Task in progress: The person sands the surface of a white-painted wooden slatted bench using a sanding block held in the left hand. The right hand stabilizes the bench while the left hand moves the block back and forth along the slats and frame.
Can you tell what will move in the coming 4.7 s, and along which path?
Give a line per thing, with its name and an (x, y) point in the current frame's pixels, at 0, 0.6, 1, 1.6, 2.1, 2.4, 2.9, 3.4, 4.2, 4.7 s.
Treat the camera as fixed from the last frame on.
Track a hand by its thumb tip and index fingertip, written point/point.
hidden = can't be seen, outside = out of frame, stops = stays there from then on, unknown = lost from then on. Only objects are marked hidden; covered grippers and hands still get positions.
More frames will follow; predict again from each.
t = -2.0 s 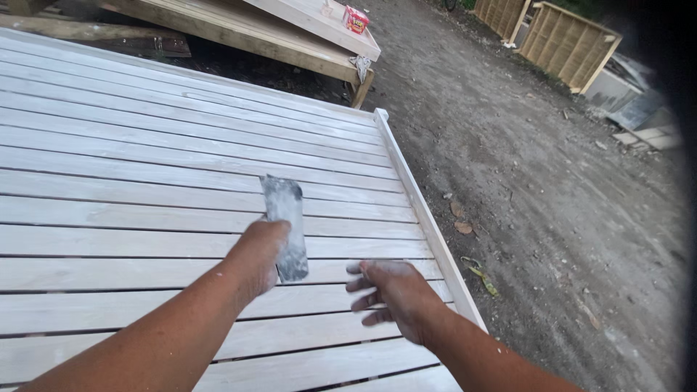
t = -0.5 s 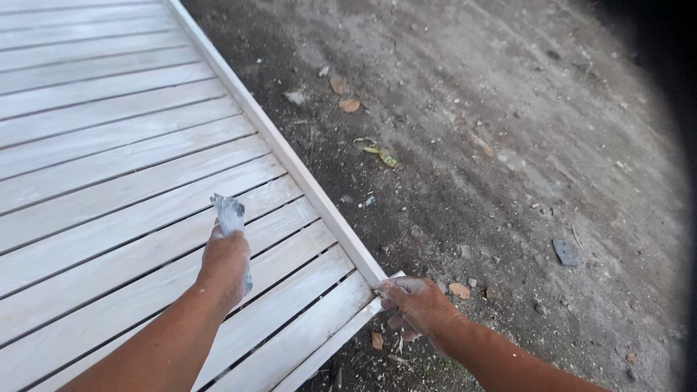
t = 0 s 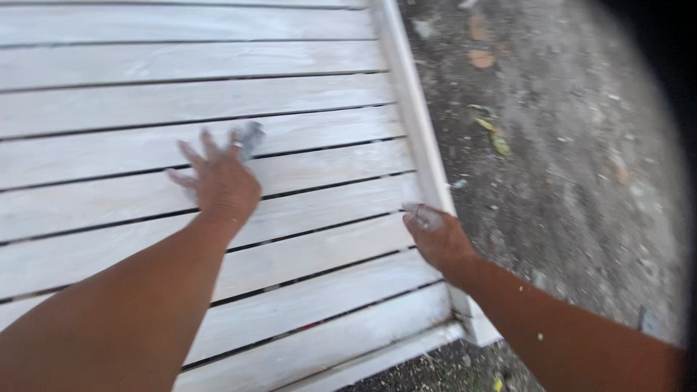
folded gray sandpaper: (237, 152) (249, 174) (241, 181) (284, 86) (73, 92) (263, 82) (185, 125) (180, 132) (169, 142) (105, 136)
left hand: (246, 169)/(236, 132) (272, 188)/(256, 156) (264, 198)/(252, 166) (307, 104)/(300, 77) (105, 92)/(66, 78) (284, 90)/(266, 63) (213, 139)/(185, 115) (206, 144)/(173, 119) (196, 153)/(159, 130) (126, 136)/(87, 121)
right hand: (403, 215)/(402, 208) (334, 116)/(352, 93) (328, 123)/(346, 101) (332, 123)/(350, 101) (329, 124)/(345, 101) (325, 124)/(342, 101) (327, 124)/(344, 102) (322, 124)/(338, 102) (236, 126)/(258, 103) (238, 126)/(262, 104)

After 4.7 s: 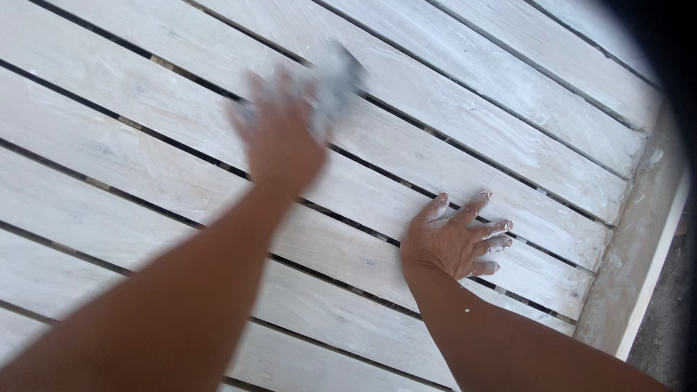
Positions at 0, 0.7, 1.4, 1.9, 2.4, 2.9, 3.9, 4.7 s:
folded gray sandpaper: (307, 96) (425, 93) (412, 98) outside (381, 98) (381, 92) (388, 84) outside
left hand: (326, 113)/(306, 66) (417, 115)/(422, 67) (404, 118)/(407, 77) (252, 8)/outside (395, 133)/(388, 80) (392, 132)/(383, 78) (408, 122)/(408, 76) outside
right hand: (442, 197)/(488, 193) (442, 195)/(487, 192) (440, 194)/(485, 191) (437, 193)/(481, 189) (435, 191)/(480, 188) (431, 188)/(475, 184) (484, 155)/(526, 154) (484, 151)/(528, 148)

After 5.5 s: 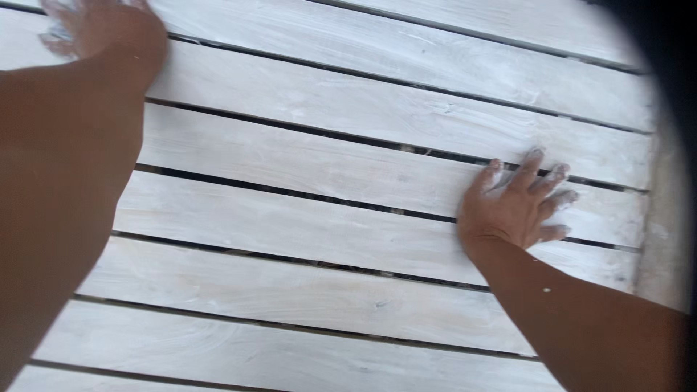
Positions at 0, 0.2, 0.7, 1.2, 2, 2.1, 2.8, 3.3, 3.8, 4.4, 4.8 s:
folded gray sandpaper: (68, 22) (293, 18) (249, 12) (414, 141) (344, 148) (291, 141) (156, 124) (188, 167) (38, 164) (197, 85) (201, 90)
left hand: (143, 1)/outside (304, 46)/(288, 9) (257, 35)/(238, 3) (406, 161)/(407, 111) (330, 170)/(323, 119) (291, 173)/(271, 125) (190, 157)/(135, 121) (213, 206)/(177, 158) (86, 176)/(22, 148) (233, 126)/(185, 73) (236, 131)/(188, 78)
right hand: (496, 166)/(543, 151) (497, 167)/(544, 152) (493, 162)/(540, 147) (484, 153)/(533, 140) (501, 129)/(550, 118) (503, 127)/(552, 115) (379, 151)/(419, 122) (288, 160)/(296, 101) (291, 166)/(307, 116) (266, 182)/(280, 132) (266, 187)/(281, 136)

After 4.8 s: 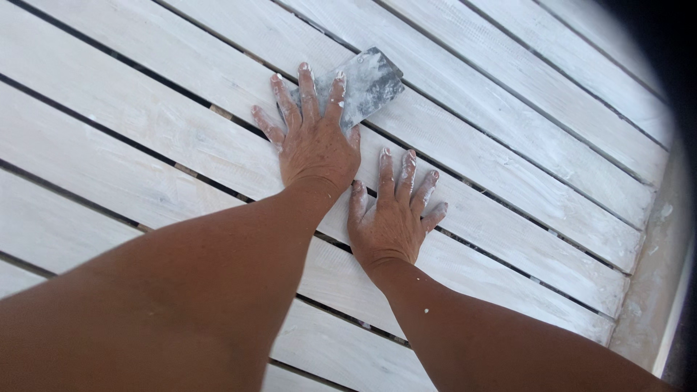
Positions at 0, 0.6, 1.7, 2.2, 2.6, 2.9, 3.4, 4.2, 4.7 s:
folded gray sandpaper: (344, 94) (354, 98) (287, 8) (535, 83) (515, 93) (503, 100) (467, 95) (476, 96) hidden
left hand: (353, 135)/(338, 81) (358, 133)/(348, 84) (349, 26)/(330, 0) (527, 118)/(541, 95) unknown
right hand: (357, 189)/(383, 154) (521, 232)/(559, 240) (523, 241)/(562, 251) (495, 224)/(533, 238) (516, 229)/(555, 241) (508, 229)/(545, 241) (513, 232)/(550, 244) stops

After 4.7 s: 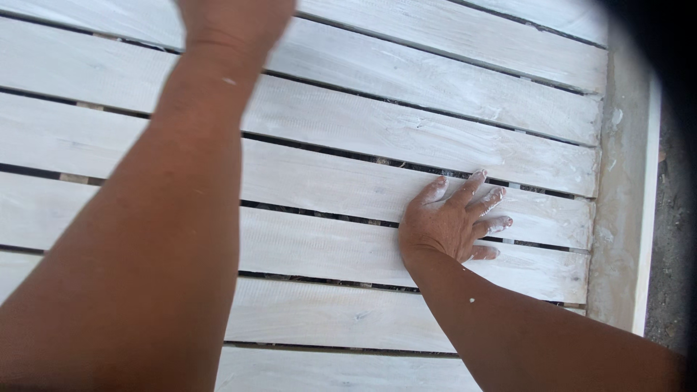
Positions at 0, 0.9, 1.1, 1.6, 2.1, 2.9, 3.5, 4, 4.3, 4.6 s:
folded gray sandpaper: hidden hidden (254, 124) outside (284, 211) (297, 219) (563, 281) (487, 317) (540, 327) (522, 331)
left hand: (297, 19)/(282, 2) (81, 48)/(51, 54) (282, 143)/(258, 98) (55, 120)/(14, 104) (325, 221)/(311, 178) (344, 214)/(329, 181) (585, 312)/(602, 280) (502, 346)/(518, 302) (560, 364)/(576, 328) (546, 371)/(559, 330)
right hand: (440, 181)/(482, 173) (444, 178)/(486, 170) (440, 177)/(482, 169) (444, 174)/(488, 169) (415, 182)/(454, 166) outside/(574, 387) outside outside outside outside

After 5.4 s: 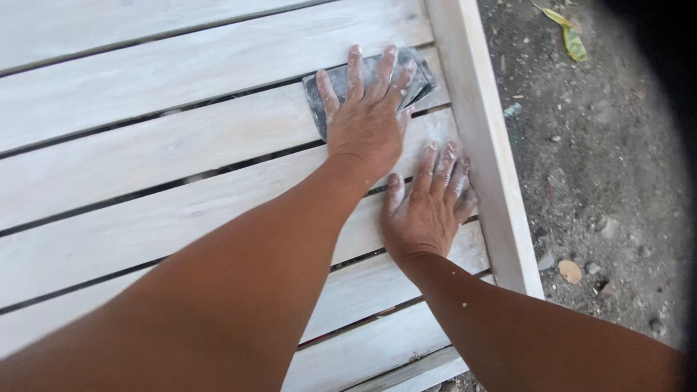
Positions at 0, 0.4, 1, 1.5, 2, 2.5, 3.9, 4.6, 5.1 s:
folded gray sandpaper: (368, 91) (232, 100) (226, 85) (372, 54) (311, 92) (338, 103) (255, 162) (265, 161) (258, 157)
left hand: (394, 118)/(395, 68) (227, 125)/(221, 98) (203, 95)/(236, 74) (346, 65)/(359, 61) (302, 98)/(315, 90) (386, 134)/(385, 91) (304, 188)/(287, 139) (317, 185)/(298, 136) (311, 182)/(291, 132)
right hand: (395, 179)/(434, 142) (396, 180)/(434, 145) (391, 179)/(428, 145) (389, 176)/(427, 144) (395, 183)/(432, 151) (396, 180)/(433, 145) (446, 109)/(481, 107) (451, 119)/(484, 126) (447, 119)/(484, 120)

